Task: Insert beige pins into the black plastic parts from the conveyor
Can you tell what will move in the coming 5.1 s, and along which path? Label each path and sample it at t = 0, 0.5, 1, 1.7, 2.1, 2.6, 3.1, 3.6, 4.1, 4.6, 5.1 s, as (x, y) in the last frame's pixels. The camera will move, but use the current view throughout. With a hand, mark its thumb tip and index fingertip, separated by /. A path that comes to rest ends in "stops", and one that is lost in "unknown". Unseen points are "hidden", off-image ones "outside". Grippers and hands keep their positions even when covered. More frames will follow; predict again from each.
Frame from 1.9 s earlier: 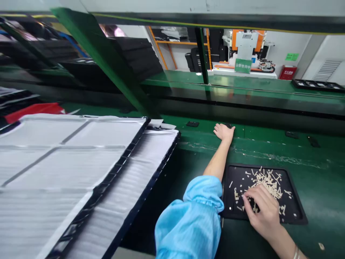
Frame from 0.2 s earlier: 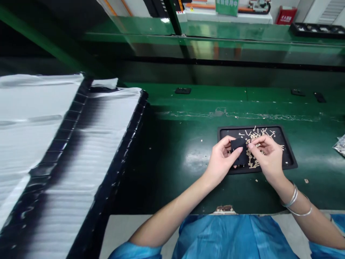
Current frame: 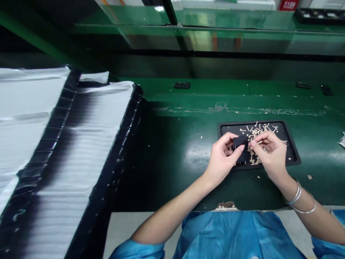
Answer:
black plastic part: (240, 149) (241, 148) (242, 147) (242, 148) (242, 150) (240, 149) (241, 149) (242, 151) (242, 144) (240, 142) (240, 142)
left hand: (247, 146)/(240, 144) (247, 147)/(240, 144) (247, 148)/(241, 145) (247, 147)/(241, 145) (249, 147)/(240, 144) (248, 145)/(238, 142) (250, 147)/(240, 142) (251, 149)/(241, 142) (254, 155)/(246, 134) (242, 148)/(247, 134) (239, 148)/(242, 132)
right hand: (251, 142)/(253, 145) (251, 143)/(253, 146) (249, 141)/(252, 144) (248, 142)/(252, 144) (252, 137)/(252, 139) (248, 139)/(251, 141) (249, 139)/(252, 141) (250, 144)/(253, 143) (249, 145)/(254, 145) (247, 150)/(251, 149) (254, 137)/(252, 139)

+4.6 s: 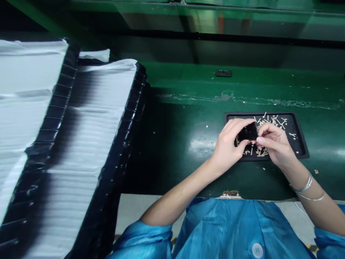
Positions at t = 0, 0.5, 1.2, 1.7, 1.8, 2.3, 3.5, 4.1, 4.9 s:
black plastic part: (247, 132) (246, 132) (249, 133) (244, 131) (244, 133) (245, 135) (251, 142) (255, 141) (297, 67)
left hand: (249, 139)/(256, 124) (246, 139)/(250, 122) (247, 135)/(252, 123) (254, 137)/(251, 121) (258, 139)/(253, 123) (259, 141)/(254, 124) (263, 150)/(263, 132) (250, 134)/(258, 128) (243, 129)/(247, 124)
right hand: (255, 140)/(259, 139) (262, 128)/(260, 130) (259, 133)/(258, 136) (265, 129)/(261, 121) (262, 132)/(261, 126) (262, 132)/(264, 134) (265, 130)/(262, 136) (254, 133)/(254, 138) (260, 120)/(260, 120)

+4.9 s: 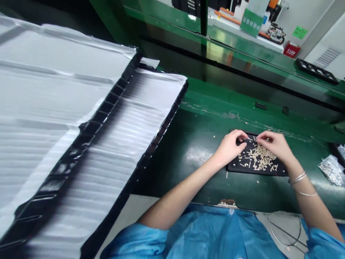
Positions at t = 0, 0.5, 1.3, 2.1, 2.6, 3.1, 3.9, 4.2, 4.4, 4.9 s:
left hand: (244, 145)/(248, 141) (239, 153)/(241, 155) (254, 148)/(250, 156) (259, 151)/(256, 153) (255, 153)/(255, 157) (254, 155)/(253, 160) (256, 150)/(253, 153) (253, 152)/(254, 156) (251, 153)/(251, 158) (254, 149)/(248, 152)
right hand: (257, 140)/(257, 140) (246, 155)/(246, 158) (253, 150)/(251, 149) (258, 148)/(258, 150) (257, 150)/(256, 151) (257, 151)/(256, 153) (263, 146)/(261, 146) (256, 151)/(254, 151) (255, 152)/(252, 153) (264, 148)/(258, 146)

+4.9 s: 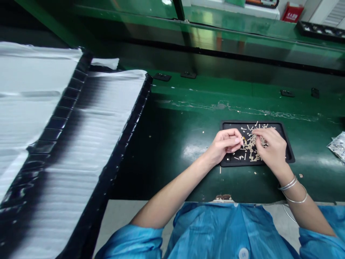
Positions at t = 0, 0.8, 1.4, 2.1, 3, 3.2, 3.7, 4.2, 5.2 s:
black plastic part: (188, 75) (188, 75) (188, 75) (205, 76) (246, 144) stops
left hand: (243, 140)/(239, 144) (246, 144)/(239, 149) (234, 101)/(233, 101) (211, 79)/(202, 71) (247, 142)/(240, 137) (247, 143)/(237, 138) (246, 145)/(239, 140) (248, 145)/(239, 140) (249, 145)/(240, 141)
right hand: (258, 136)/(251, 135) (247, 148)/(246, 150) (253, 146)/(253, 148) (246, 149)/(243, 151) (249, 140)/(250, 143) (250, 138)/(252, 140) (249, 141)/(252, 142) stops

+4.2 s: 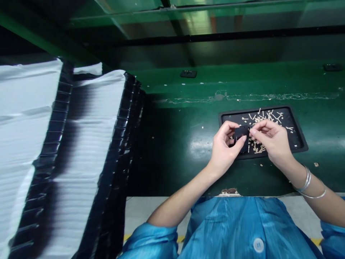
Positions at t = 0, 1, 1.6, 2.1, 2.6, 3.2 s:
black plastic part: (241, 138) (241, 139) (241, 139) (241, 139) (245, 132) (240, 133)
left hand: (249, 137)/(239, 132) (250, 136)/(240, 132) (249, 137)/(240, 132) (249, 136)/(239, 129) (254, 139)/(250, 121) (245, 139)/(254, 122)
right hand: (249, 130)/(252, 132) (248, 130)/(252, 132) (249, 130)/(253, 131) (251, 129)/(252, 129) (251, 132)/(256, 133) (250, 138)/(255, 138)

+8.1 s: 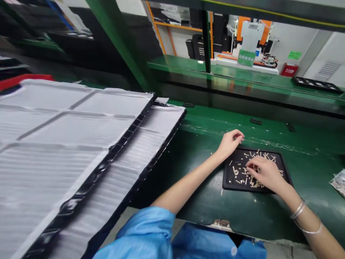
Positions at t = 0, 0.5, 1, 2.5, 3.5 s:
left hand: (241, 138)/(244, 139) (244, 139)/(246, 143) (266, 156)/(262, 164) (262, 159)/(258, 163) (239, 160)/(236, 163)
right hand: (249, 167)/(247, 169) (244, 162)/(244, 163) (263, 158)/(263, 160) (264, 157)/(265, 160) (262, 159)/(263, 161)

